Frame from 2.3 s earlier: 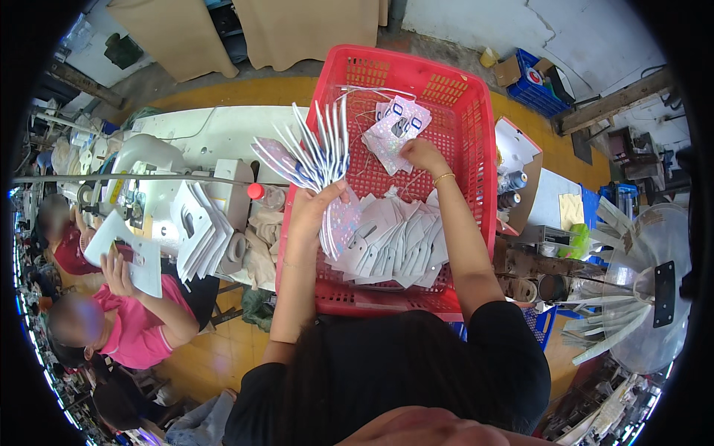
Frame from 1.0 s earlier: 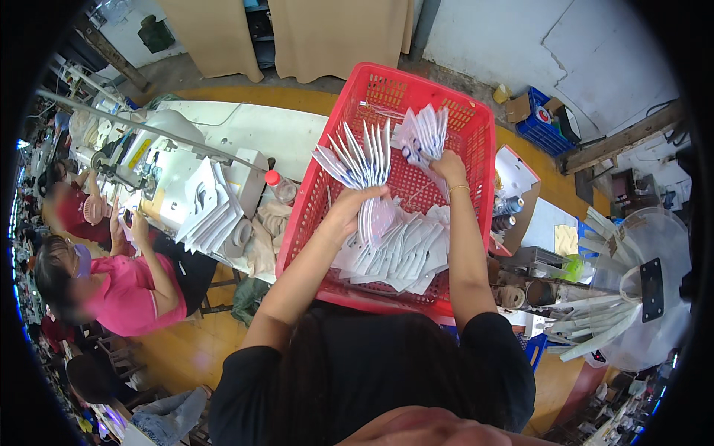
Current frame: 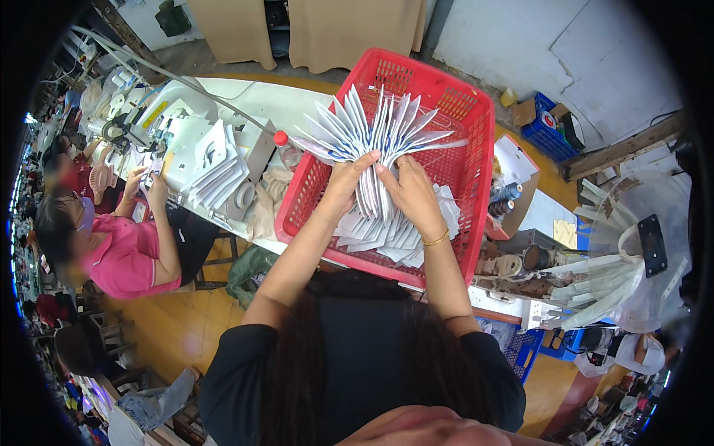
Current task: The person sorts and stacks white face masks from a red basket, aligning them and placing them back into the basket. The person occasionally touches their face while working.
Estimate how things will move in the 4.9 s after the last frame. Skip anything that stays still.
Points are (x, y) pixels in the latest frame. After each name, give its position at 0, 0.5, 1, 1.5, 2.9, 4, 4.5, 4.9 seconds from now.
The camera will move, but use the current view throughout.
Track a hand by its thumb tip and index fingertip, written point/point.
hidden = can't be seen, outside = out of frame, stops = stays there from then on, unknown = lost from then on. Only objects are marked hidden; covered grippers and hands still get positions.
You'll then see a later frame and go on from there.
large bundle of pink and white printed fabric pieces: (371, 151) (376, 151) (366, 140) (365, 148) (356, 147) (357, 141) (353, 140) (330, 131)
thin white string: hidden hidden hidden hidden hidden (434, 252) (487, 167) (458, 160)
left hand: (375, 155)/(378, 147) (389, 169)/(387, 154) (370, 152)/(371, 141) (378, 161)/(377, 146) (374, 161)/(367, 141) (365, 149)/(359, 131) (363, 148)/(359, 134) (347, 141)/(336, 126)
right hand: (381, 168)/(394, 159) (363, 192)/(388, 177) (391, 159)/(404, 144) (393, 181)/(412, 178) (430, 138)/(452, 111) (439, 254)/(441, 254) (511, 166)/(502, 159) unknown

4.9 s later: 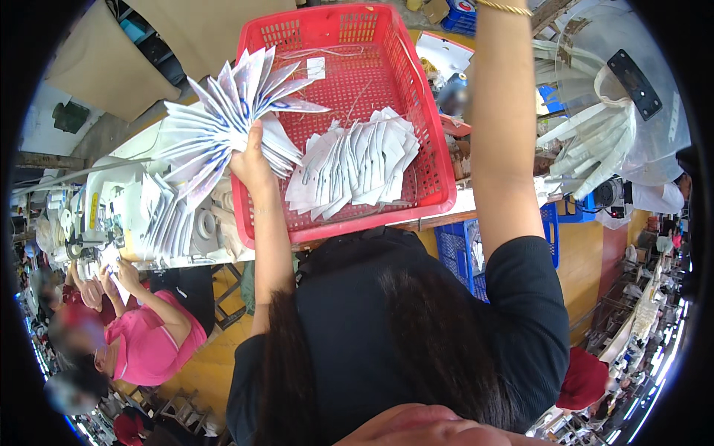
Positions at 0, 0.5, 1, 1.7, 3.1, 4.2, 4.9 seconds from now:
large bundle of pink and white printed fabric pieces: (239, 123) (242, 126) (244, 123) (256, 123) (266, 116) (313, 117) (337, 144)
thin white string: (373, 78) (365, 83) (359, 86) (358, 83) (358, 83) hidden hidden
white fabric tying strip: hidden hidden (395, 203) (391, 206) (417, 131) (329, 122) (361, 143)
left hand: (258, 122)/(242, 114) (258, 123)/(245, 115) (261, 120)/(249, 111) (274, 119)/(261, 111) (283, 118)/(268, 109) (300, 122)/(320, 118) (336, 147)/(345, 144)

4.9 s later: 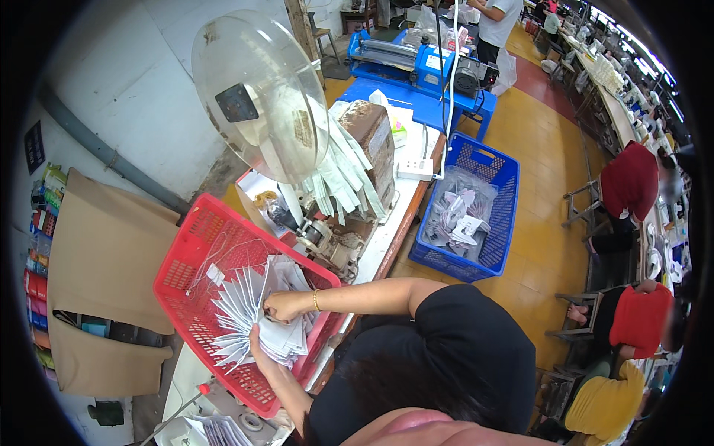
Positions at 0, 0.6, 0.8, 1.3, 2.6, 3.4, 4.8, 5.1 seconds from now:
left hand: (252, 325)/(262, 314) (253, 322)/(258, 314) (255, 324)/(262, 316) (255, 324)/(265, 316) (250, 333)/(258, 326) (255, 338)/(249, 337) (230, 321)/(237, 326) (224, 322)/(230, 321)
right hand: (278, 317)/(272, 318) (269, 318)/(265, 315) (270, 320)/(264, 321) (274, 322)/(267, 322) (280, 318)/(275, 319) (275, 319)/(274, 317) (283, 321)/(283, 320) (285, 316)/(287, 315)

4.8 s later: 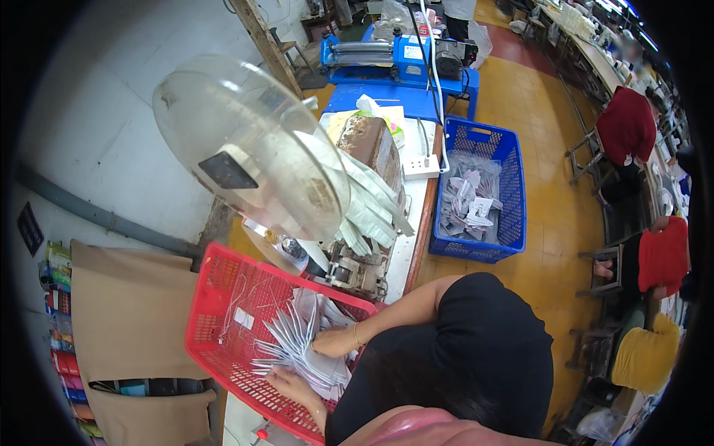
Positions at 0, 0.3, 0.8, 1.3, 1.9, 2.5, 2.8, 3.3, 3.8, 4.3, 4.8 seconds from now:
white fabric tying strip: hidden hidden hidden (275, 321) (288, 330) (296, 335) (299, 337) (288, 337) (290, 336) (291, 338) (297, 344)
left hand: (272, 366)/(280, 368) (266, 368)/(271, 365) (279, 340)/(282, 342) (278, 334)/(283, 334) (293, 329)/(296, 326) (296, 339)/(301, 338) (297, 341)/(298, 342) (296, 347)/(292, 345) (298, 346)/(294, 343) (301, 347)/(297, 346) (301, 350)/(298, 349)
right hand: (324, 352)/(324, 351) (325, 347)/(326, 345) (327, 346)/(328, 345) (331, 330)/(332, 328) (289, 332)/(291, 323) (296, 346)/(272, 329) (306, 339)/(305, 331) (298, 336)/(290, 336) (301, 338)/(300, 335) (290, 326)/(287, 325) (312, 334)/(311, 332)

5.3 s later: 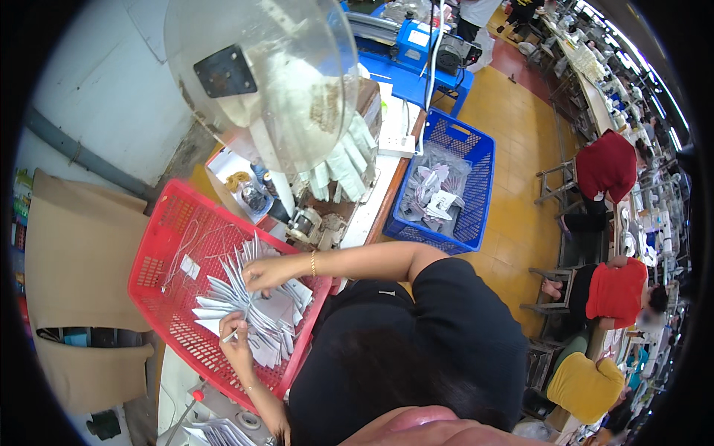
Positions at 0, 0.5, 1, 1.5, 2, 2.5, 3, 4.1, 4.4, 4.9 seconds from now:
large bundle of pink and white printed fabric pieces: (250, 303) (250, 301) (252, 303) (252, 306) (251, 307) (252, 306) (250, 304) (252, 303) (248, 299) (229, 299)
white fabric tying strip: (243, 312) (235, 306) (241, 309) (230, 311) (237, 307) (238, 305) (236, 296) (252, 304) hidden hidden
left hand: (242, 321)/(243, 324) (226, 303)/(234, 308) (228, 307)/(232, 310) (246, 307)/(244, 308) (245, 308)/(242, 308) (244, 305)/(237, 308) (239, 298)/(234, 294) (260, 309)/(263, 313) (263, 305)/(267, 305) (223, 349)/(207, 357)
right hand: (248, 289)/(253, 289) (245, 308)/(250, 304) (254, 305)/(259, 301) (233, 314)/(233, 307) (246, 302)/(243, 302) (252, 301)/(251, 301) (246, 295)/(240, 292) (252, 285)/(241, 268) (279, 328)/(256, 310) (263, 278)/(239, 271)

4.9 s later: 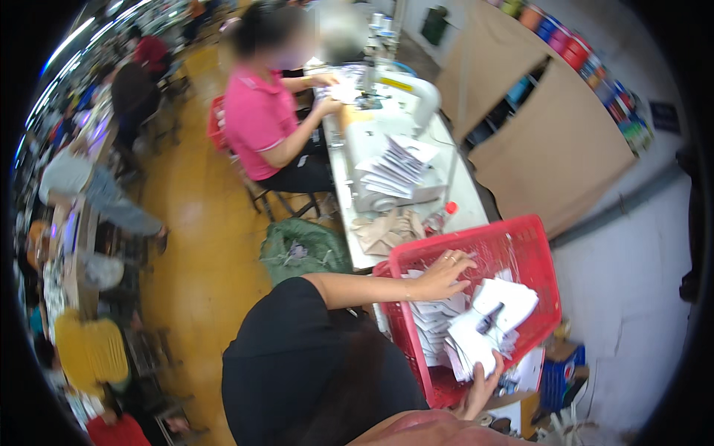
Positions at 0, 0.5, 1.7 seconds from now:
large bundle of pink and white printed fabric pieces: (486, 326) (492, 360) outside
left hand: (467, 284)/(475, 266) (439, 291)/(447, 284) (434, 259)/(435, 251)
right hand: (477, 366)/(493, 352) (479, 420)/(503, 394) outside

